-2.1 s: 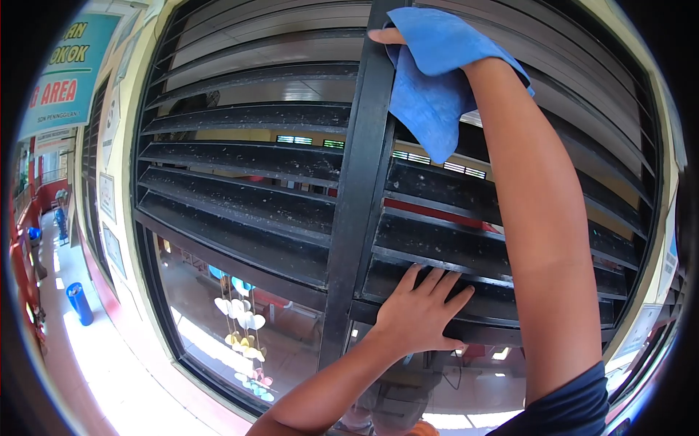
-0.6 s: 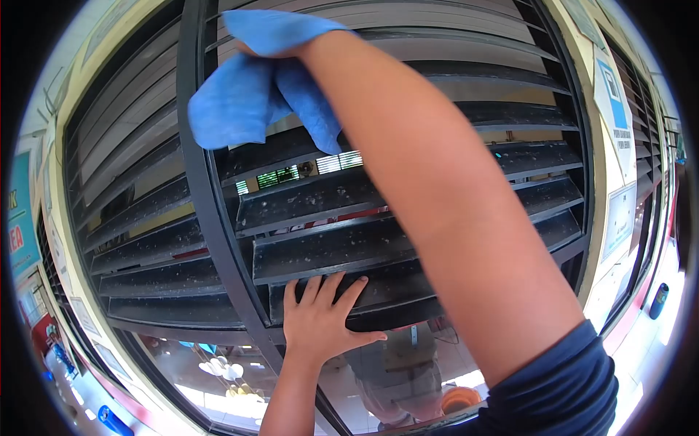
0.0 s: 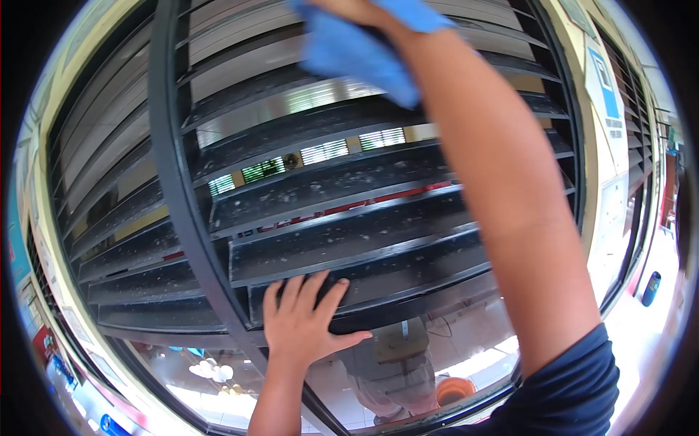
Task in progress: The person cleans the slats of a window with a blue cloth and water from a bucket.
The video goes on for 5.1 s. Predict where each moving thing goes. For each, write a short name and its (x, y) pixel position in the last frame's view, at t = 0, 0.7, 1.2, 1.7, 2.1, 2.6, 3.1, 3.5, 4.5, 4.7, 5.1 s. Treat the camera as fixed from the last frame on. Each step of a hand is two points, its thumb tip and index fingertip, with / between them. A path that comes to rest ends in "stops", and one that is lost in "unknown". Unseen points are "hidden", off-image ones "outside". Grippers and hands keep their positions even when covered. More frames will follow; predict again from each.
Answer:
blue cleaning cloth: (363, 52) (364, 56) (501, 58) (518, 48) (477, 53) (522, 79) (615, 122) (609, 124) (556, 67) (557, 69) (593, 78)
left hand: (369, 330)/(340, 287) (367, 333)/(336, 293) (370, 331)/(337, 290) (369, 330)/(331, 295) (363, 336)/(322, 305) stops
right hand: outside (317, 5)/outside outside (465, 3)/(459, 10) (467, 2)/(468, 7) (471, 29)/(470, 28) (610, 72)/(600, 74) (585, 79)/(590, 63) (506, 19)/(525, 31) (507, 21)/(526, 25) (578, 2)/(569, 14)

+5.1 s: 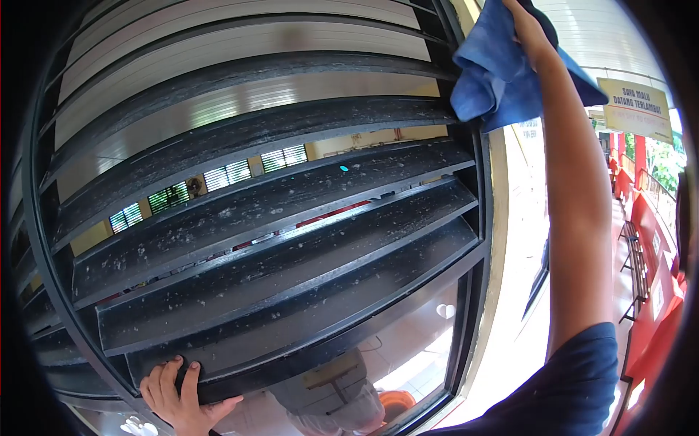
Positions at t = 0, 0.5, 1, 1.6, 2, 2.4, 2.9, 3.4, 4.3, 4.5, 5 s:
blue cleaning cloth: (505, 74) (461, 72) (458, 82) (476, 52) (440, 59) (367, 47) (91, 109) (121, 111) (410, 50) (419, 61) (442, 92)
right hand: outside/(482, 5) (405, 10)/(435, 26) (407, 25)/(425, 30) outside (385, 5)/(409, 23) outside/(333, 11) (30, 155)/(46, 102) (72, 100)/(106, 55) (386, 5)/(398, 26) unknown

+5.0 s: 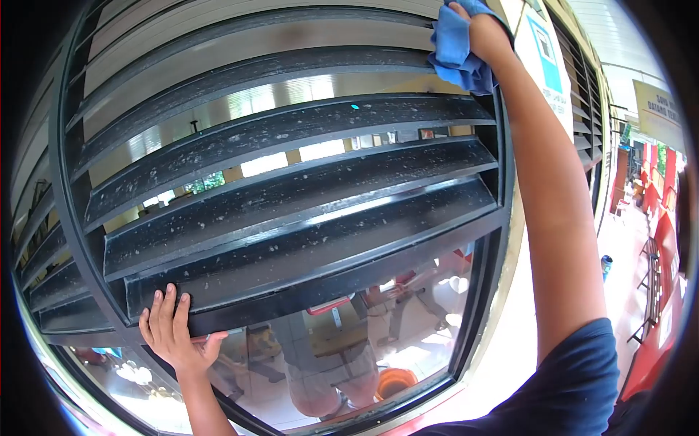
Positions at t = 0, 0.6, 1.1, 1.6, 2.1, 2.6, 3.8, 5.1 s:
blue cleaning cloth: (461, 49) (529, 372) (505, 389) (515, 349) (529, 157) (481, 13) (492, 59) (482, 44)
left hand: (225, 331)/(181, 296) (224, 333)/(181, 295) (222, 329)/(180, 292) (223, 332)/(187, 294) (224, 335)/(187, 295) (220, 346)/(174, 304) (223, 339)/(178, 299) (220, 350)/(171, 312)
right hand: (446, 6)/(446, 5) (559, 340)/(543, 331) (529, 394)/(521, 369) (517, 382)/(533, 324) (470, 147)/(516, 120) outside (443, 40)/(467, 28) outside

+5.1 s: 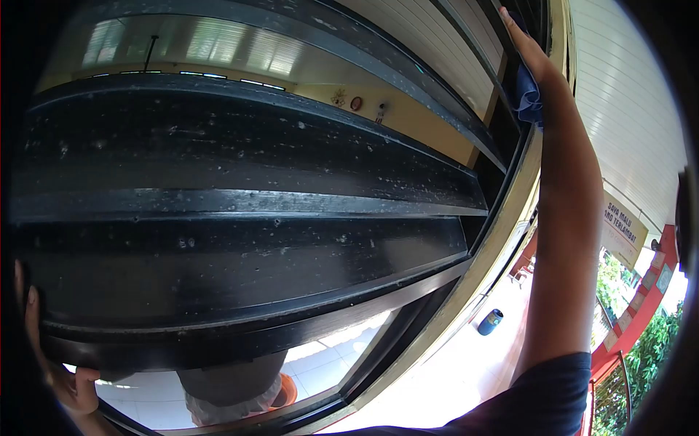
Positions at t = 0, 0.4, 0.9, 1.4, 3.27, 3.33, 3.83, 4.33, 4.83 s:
blue cleaning cloth: (529, 96) (527, 97) (553, 148) (498, 379) hidden hidden outside outside outside
right hand: (501, 12)/(503, 19) (497, 6)/(501, 21) (586, 98)/(584, 98) (538, 396)/(536, 351) unknown

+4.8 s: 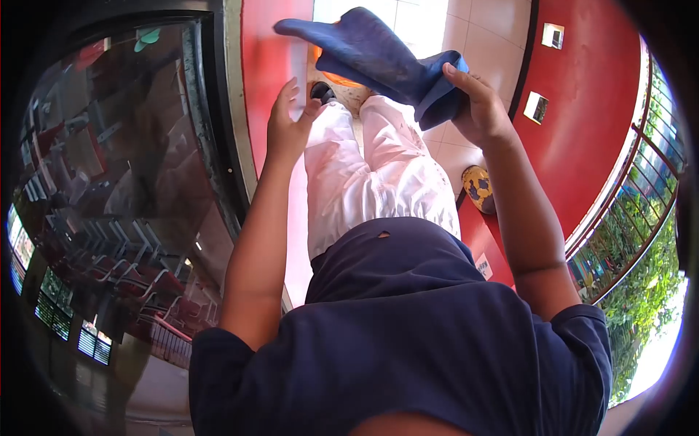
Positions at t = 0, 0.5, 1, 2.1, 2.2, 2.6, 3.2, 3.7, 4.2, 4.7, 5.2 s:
blue cleaning cloth: (382, 63) (385, 84) (367, 108) (359, 64) (359, 60) (360, 56) (355, 58) (355, 52) (364, 79) (355, 56) (355, 65)
left hand: (316, 102)/(299, 85) (337, 60)/(343, 76) (331, 105)/(314, 116) (340, 71)/(328, 69) (353, 71)/(338, 66) (357, 68)/(350, 60) (356, 66)/(354, 59) (349, 54)/(347, 63) (354, 61)/(357, 60) (353, 59)/(351, 52) (348, 64)/(346, 61)
right hand: (449, 66)/(425, 75) (448, 89)/(437, 92) (424, 106)/(417, 107) (384, 67)/(388, 73) (372, 67)/(378, 72) (362, 70)/(365, 72) (356, 72)/(360, 63) (360, 59)/(363, 60) (368, 78)/(372, 70) (364, 68)/(369, 66) (360, 65)/(361, 65)

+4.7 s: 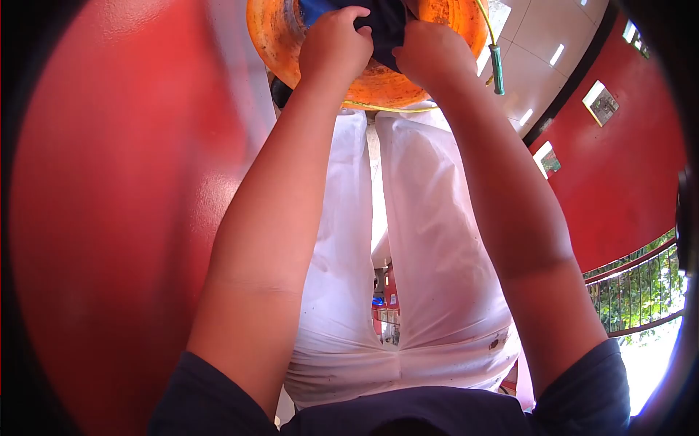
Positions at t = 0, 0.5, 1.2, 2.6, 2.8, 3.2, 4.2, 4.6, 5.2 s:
blue cleaning cloth: (371, 20) (367, 30) (392, 103) (369, 19) (357, 10) (339, 34) (379, 98) (379, 68) (370, 97)
left hand: (365, 27)/(359, 8) (350, 31)/(347, 18) (392, 154)/(400, 137) (347, 92)/(330, 59) (361, 49)/(364, 27) (344, 34)/(347, 20) (301, 93)/(329, 114) (383, 47)/(361, 44) (328, 108)/(348, 89)
right hand: (395, 55)/(407, 47) (381, 31)/(383, 29) (424, 242)/(423, 223) (414, 96)/(413, 74) (373, 60)/(370, 37) (368, 38)/(372, 26) (382, 133)/(378, 91) (413, 171)/(399, 134) (438, 92)/(375, 109)

